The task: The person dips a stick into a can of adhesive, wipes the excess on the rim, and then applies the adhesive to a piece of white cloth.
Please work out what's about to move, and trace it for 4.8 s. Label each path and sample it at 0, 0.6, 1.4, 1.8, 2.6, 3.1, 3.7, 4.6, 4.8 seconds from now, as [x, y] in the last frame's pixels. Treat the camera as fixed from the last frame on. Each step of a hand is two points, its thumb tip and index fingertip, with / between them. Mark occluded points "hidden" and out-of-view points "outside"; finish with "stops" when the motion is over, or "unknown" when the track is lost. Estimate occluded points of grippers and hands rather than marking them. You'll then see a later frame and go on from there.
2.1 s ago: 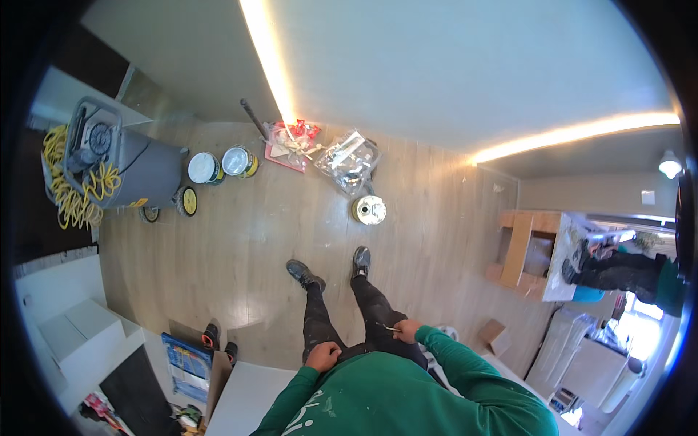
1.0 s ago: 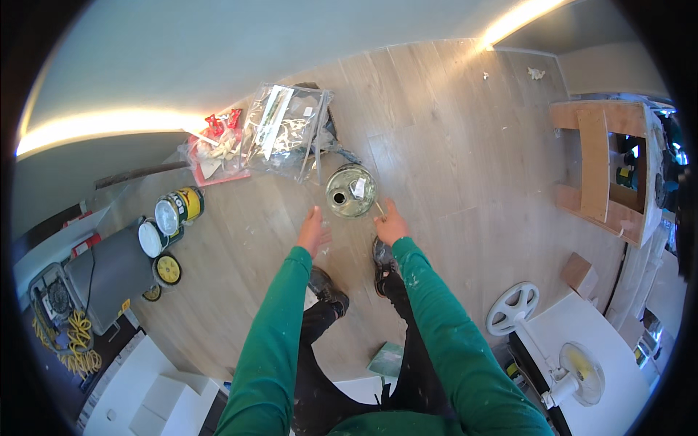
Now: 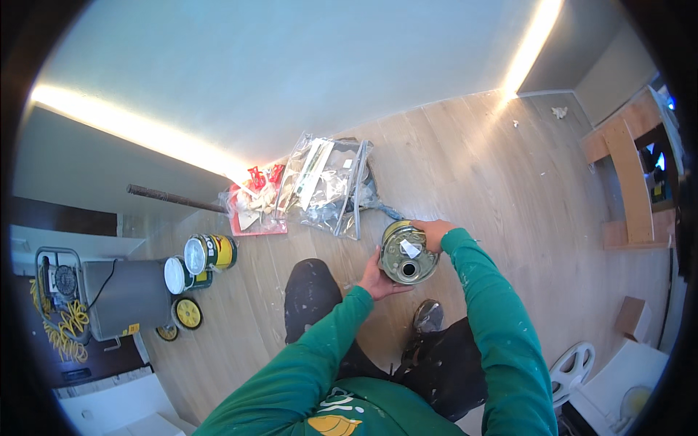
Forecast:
green and yellow metal can: [408, 254] [379, 201] [214, 209] [217, 215] [227, 217] [227, 218] [224, 223] stops
thin yellow brush stick: hidden [432, 227] [271, 213] [297, 232] [282, 228] [264, 241] [262, 248] [269, 236] [279, 224]
left hand: [377, 247]/[403, 256] [346, 208]/[387, 197] [202, 252]/[214, 220] [212, 255]/[223, 226] [220, 260]/[230, 226] [224, 263]/[236, 228] [222, 260]/[232, 228] [216, 266]/[227, 229] [215, 269]/[224, 231]
right hand: [431, 248]/[411, 223] [421, 230]/[383, 190] [268, 222]/[267, 215] [289, 230]/[301, 230] [299, 228]/[293, 223] [288, 255]/[266, 239] [281, 260]/[268, 248] [277, 240]/[274, 230] [288, 222]/[291, 216]

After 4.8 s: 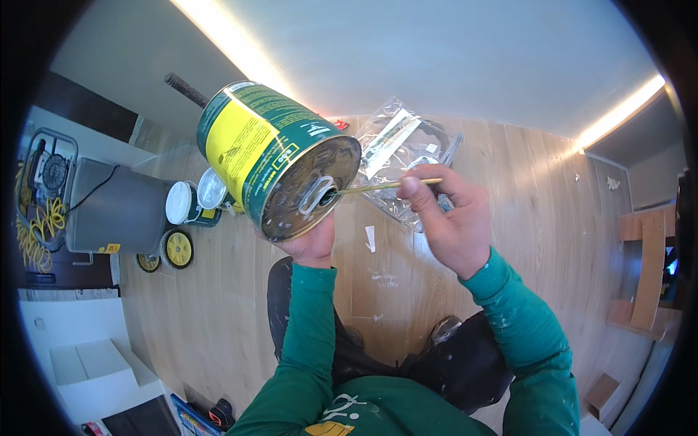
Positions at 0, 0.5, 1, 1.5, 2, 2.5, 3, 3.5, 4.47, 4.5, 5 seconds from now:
green and yellow metal can: [277, 159] [284, 157] [297, 160] [286, 161] [285, 157] [282, 156] [274, 161] [278, 158] [288, 153] stops
thin yellow brush stick: [388, 185] [373, 200] [372, 205] [364, 216] [362, 210] [349, 213] [367, 210] [350, 206] [354, 204] [355, 212] [353, 218]
right hand: [406, 187]/[407, 181] [381, 211]/[387, 198] [370, 211]/[379, 207] [365, 225]/[364, 214] [370, 220]/[369, 206] [364, 227]/[364, 214] [386, 220]/[382, 206] [373, 223]/[362, 212] [371, 220]/[363, 209] [371, 219]/[363, 208] [366, 222]/[361, 212]

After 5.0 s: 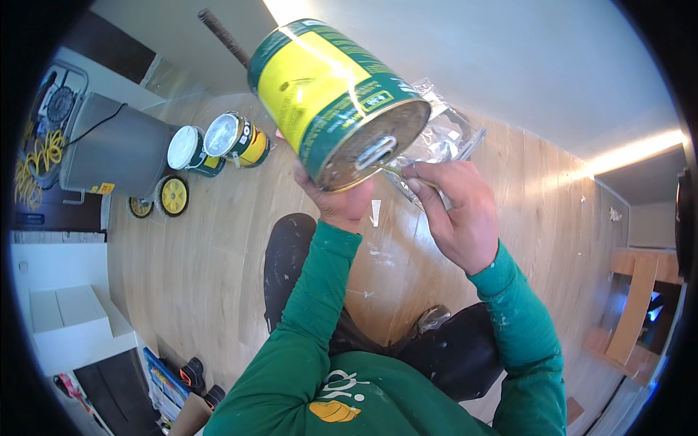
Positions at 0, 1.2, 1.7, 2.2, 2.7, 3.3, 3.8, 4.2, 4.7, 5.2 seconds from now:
thin yellow brush stick: [408, 177] [431, 170] [427, 170] [425, 176] [422, 177] [425, 176] [412, 177] [462, 145] [454, 155] [423, 178]
right hand: [420, 184]/[418, 172] [435, 179]/[442, 170] [433, 181]/[441, 171] [430, 186]/[438, 177] [429, 186]/[437, 177] [431, 189]/[440, 176] [423, 192]/[428, 177] [511, 134]/[497, 140] [474, 154]/[478, 160] [431, 179]/[447, 179]

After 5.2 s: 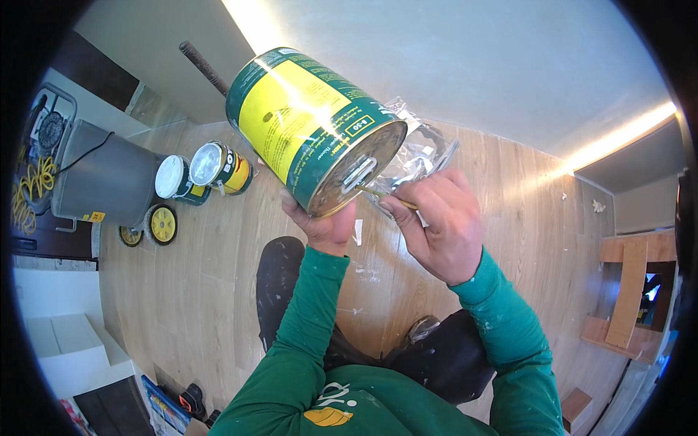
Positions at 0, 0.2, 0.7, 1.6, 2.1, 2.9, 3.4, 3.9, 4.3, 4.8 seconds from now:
green and yellow metal can: [314, 131] [313, 131] [316, 130] [316, 131] [312, 135] [308, 131] [326, 133] [456, 228] [444, 256] [424, 249]
thin yellow brush stick: [387, 197] [393, 190] [393, 188] [407, 195] [407, 189] [397, 183] [434, 195] [562, 273] [505, 273] [473, 256]
left hand: [273, 195]/[303, 147] [273, 194]/[303, 149] [274, 193]/[306, 149] [273, 188]/[304, 144] [269, 188]/[302, 144] [271, 186]/[300, 143] [280, 184]/[313, 144] [402, 228]/[444, 227] [411, 242]/[441, 249] [395, 236]/[423, 243]
right hand: [395, 197]/[410, 196] [403, 191]/[413, 192] [400, 196]/[415, 199] [414, 202]/[432, 205] [419, 194]/[432, 194] [431, 197]/[441, 195] [456, 199]/[467, 193] [594, 258]/[594, 262] [519, 273]/[521, 269] [492, 258]/[493, 256]

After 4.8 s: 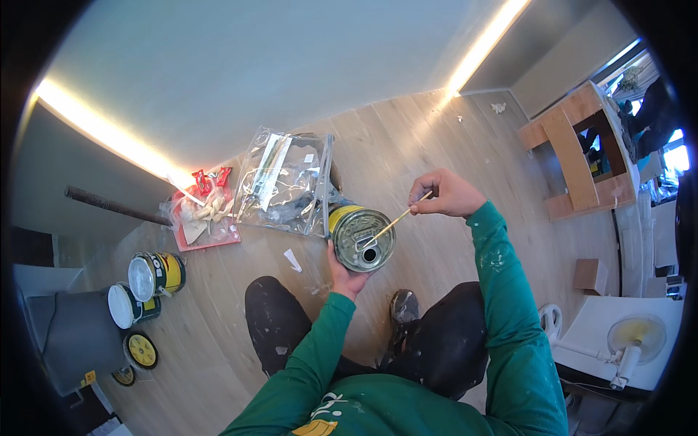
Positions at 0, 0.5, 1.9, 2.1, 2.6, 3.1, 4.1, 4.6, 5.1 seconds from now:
thin yellow brush stick: [397, 219] [421, 227] [343, 227] [332, 225] [357, 227] [354, 226] [254, 240] [250, 245] [246, 236]
white cloth: hidden hidden hidden hidden hidden [493, 315] [212, 176] [202, 215] [214, 183]
left hand: [328, 241]/[357, 232] [340, 248]/[364, 234] [353, 230]/[359, 230] [345, 231]/[349, 230] [366, 235]/[372, 235] [359, 241]/[358, 224] [260, 249]/[252, 233] [259, 254]/[247, 235] [262, 248]/[248, 235]
right hand: [415, 210]/[415, 207] [443, 220]/[442, 215] [470, 370]/[467, 357] [431, 408]/[429, 392] [418, 404]/[415, 397] [500, 329]/[497, 313] [229, 190]/[227, 169] [230, 212]/[215, 205] [235, 198]/[230, 186]

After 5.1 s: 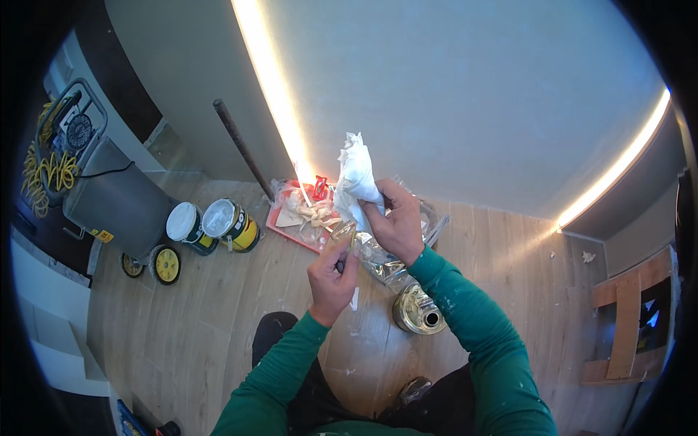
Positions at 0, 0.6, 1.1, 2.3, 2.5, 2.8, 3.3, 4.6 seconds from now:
thin yellow brush stick: [349, 237] [354, 223] [348, 222] [355, 234] [350, 232] [352, 231] stops
white cloth: [357, 180] [346, 202] [347, 196] [358, 187] [358, 184] [359, 197] [359, 193] [370, 195]
left hand: [355, 253]/[350, 237] [347, 246]/[353, 238] [343, 246]/[346, 235] [353, 250]/[353, 235] [346, 246]/[345, 231] [349, 246]/[348, 233] stops
right hand: [365, 201]/[366, 191] [374, 193]/[351, 190] [375, 195]/[356, 191] [373, 202]/[364, 191] [373, 204]/[370, 194] [375, 199]/[364, 192] [379, 197]/[369, 191] [381, 203]/[374, 194]

